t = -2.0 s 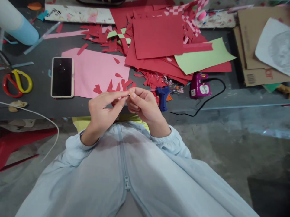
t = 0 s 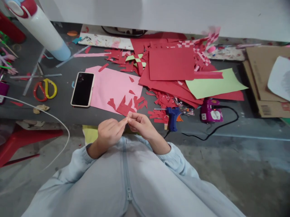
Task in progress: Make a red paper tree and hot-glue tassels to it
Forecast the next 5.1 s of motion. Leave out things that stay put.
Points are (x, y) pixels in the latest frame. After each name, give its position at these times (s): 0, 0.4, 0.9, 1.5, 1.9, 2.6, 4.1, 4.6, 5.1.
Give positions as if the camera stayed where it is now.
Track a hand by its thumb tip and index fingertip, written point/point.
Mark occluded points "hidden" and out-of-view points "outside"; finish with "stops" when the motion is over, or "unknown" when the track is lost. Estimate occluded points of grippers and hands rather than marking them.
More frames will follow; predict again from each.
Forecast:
stack of red paper sheets: (171, 68) (171, 68) (171, 68) (178, 60) (179, 57) (178, 56) (177, 59) (176, 63) (176, 63)
small googly eye: (127, 118) (129, 119) (151, 115) (160, 116) (160, 115) (158, 116) (157, 118) (157, 119) (159, 114)
small googly eye: hidden hidden hidden hidden hidden hidden hidden (188, 97) (170, 108)
left hand: (124, 122)/(128, 119) (125, 123)/(130, 121) (147, 118)/(152, 116) (158, 117)/(161, 117) (157, 118)/(162, 117) (156, 117)/(158, 117) (156, 120)/(156, 120) (155, 121)/(158, 120) (163, 116)/(157, 115)
right hand: (127, 119)/(128, 121) (129, 121)/(128, 123) (163, 114)/(156, 116) (201, 98)/(189, 93) (205, 90)/(192, 84) (195, 86)/(189, 86) (189, 95)/(190, 98) (191, 97)/(191, 100) (172, 109)/(173, 112)

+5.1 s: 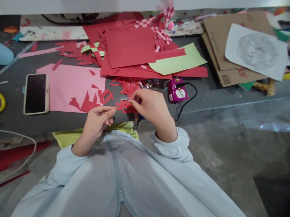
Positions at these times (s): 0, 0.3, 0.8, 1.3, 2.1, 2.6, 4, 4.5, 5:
small googly eye: (116, 108) (107, 111) (95, 117) (98, 117) (104, 116) (112, 114) (113, 112) (114, 113) (112, 114)
small googly eye: (129, 99) (108, 112) (98, 117) hidden hidden hidden hidden hidden hidden
left hand: (118, 110)/(116, 110) (109, 112)/(107, 115) (97, 119)/(99, 122) (99, 119)/(100, 121) (106, 118)/(106, 120) (114, 116)/(114, 118) (115, 113)/(115, 116) (114, 114)/(116, 115) (113, 114)/(114, 117)
right hand: (131, 101)/(132, 103) (109, 114)/(108, 114) (99, 119)/(99, 120) (101, 120)/(99, 120) (107, 119)/(106, 119) (115, 116)/(114, 118) (117, 114)/(114, 116) (117, 116)/(114, 117) (116, 117)/(113, 118)

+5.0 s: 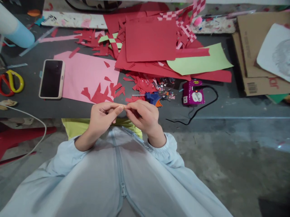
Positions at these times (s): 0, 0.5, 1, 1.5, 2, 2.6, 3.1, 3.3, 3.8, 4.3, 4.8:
small googly eye: (124, 106) (121, 105) (91, 106) (83, 108) (85, 110) (87, 110) hidden hidden hidden hidden hidden
left hand: (125, 107)/(125, 110) (122, 106)/(122, 108) (90, 106)/(93, 108) (82, 108)/(86, 110) (82, 112)/(87, 113) (83, 111)/(92, 111) (88, 116)/(94, 108) (84, 115)/(91, 111) (89, 113)/(96, 107) (87, 114)/(94, 109) (85, 114)/(92, 109)
right hand: (127, 110)/(124, 111) (123, 111)/(123, 114) (112, 111)/(110, 113) (97, 113)/(98, 115) (86, 112)/(87, 112) (89, 110)/(91, 111) (97, 104)/(99, 106) (97, 103)/(98, 105) (99, 102)/(99, 106) (100, 102)/(98, 104) (98, 103)/(98, 104)

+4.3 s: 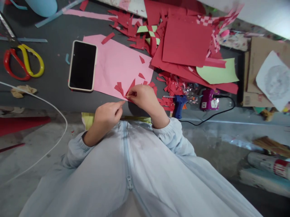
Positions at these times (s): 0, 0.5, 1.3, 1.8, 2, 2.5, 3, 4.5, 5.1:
notched red paper piece: (131, 88) (131, 88) (131, 88) (131, 88) (131, 88) (131, 88) (133, 93) (140, 91) (145, 93)
left hand: (119, 108)/(123, 102) (116, 108)/(121, 103) (117, 110)/(122, 105) (121, 105)/(124, 96) (121, 105)/(123, 96) (120, 105)/(122, 96) (124, 101)/(122, 100) (149, 100)/(147, 83) (151, 102)/(146, 86)
right hand: (129, 96)/(128, 98) (128, 97)/(127, 97) (129, 94)/(127, 96) (150, 93)/(146, 94) (155, 94)/(151, 94) (153, 97)/(149, 98) (152, 102)/(148, 102) (152, 102)/(146, 87) (160, 104)/(152, 95)

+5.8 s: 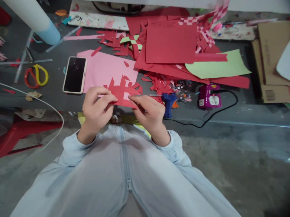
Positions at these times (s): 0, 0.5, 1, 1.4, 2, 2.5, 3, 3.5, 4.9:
notched red paper piece: (122, 95) (121, 96) (123, 96) (124, 95) (138, 85) (137, 81) (138, 81) (139, 84) (153, 95)
spiky red paper tree cutout: (109, 38) (109, 38) (109, 38) (109, 38) (109, 38) (111, 39) (109, 40) (92, 28) (115, 100)
left hand: (109, 99)/(117, 102) (120, 108)/(116, 109) (114, 103)/(120, 89) (117, 104)/(121, 96) (110, 82)/(115, 71) (108, 52)/(109, 47) (104, 40)/(104, 35) (85, 8)/(75, 0) (99, 102)/(105, 98)
right hand: (133, 103)/(126, 100) (134, 102)/(123, 104) (128, 104)/(126, 104) (128, 105)/(127, 104) (140, 95)/(140, 93) (141, 92)/(139, 91) (143, 91)/(140, 90) (142, 95)/(140, 93) (152, 105)/(156, 105)

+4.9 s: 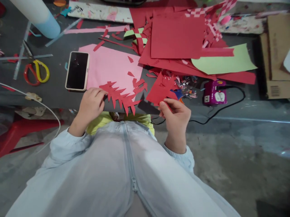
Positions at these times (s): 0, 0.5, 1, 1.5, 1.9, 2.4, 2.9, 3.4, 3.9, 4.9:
notched red paper piece: (159, 92) (157, 93) (160, 94) (161, 99) (155, 100) (154, 100) (152, 98) (147, 97) (158, 95) (158, 95)
spiky red paper tree cutout: (119, 97) (117, 93) (118, 95) (119, 96) (119, 96) (119, 96) (117, 90) (122, 96) stops
stack of red paper sheets: (177, 40) (177, 40) (177, 40) (177, 40) (177, 40) (177, 40) (177, 40) (177, 40) (177, 40) (182, 35)
left hand: (102, 100)/(108, 95) (123, 107)/(128, 102) (126, 116)/(133, 112) (127, 123)/(133, 122) (120, 114)/(122, 111) (127, 111)/(126, 113) (133, 110)/(129, 106) (141, 82)/(138, 84) (144, 72)/(142, 73) (152, 68)/(146, 70)
right hand: (159, 102)/(162, 101) (157, 102)/(160, 102) (159, 104)/(161, 104) (160, 109)/(162, 108) (155, 107)/(155, 106) (154, 107)/(152, 105) (152, 105)/(148, 104) (149, 104)/(145, 105) (158, 111)/(147, 107) (164, 110)/(152, 107)

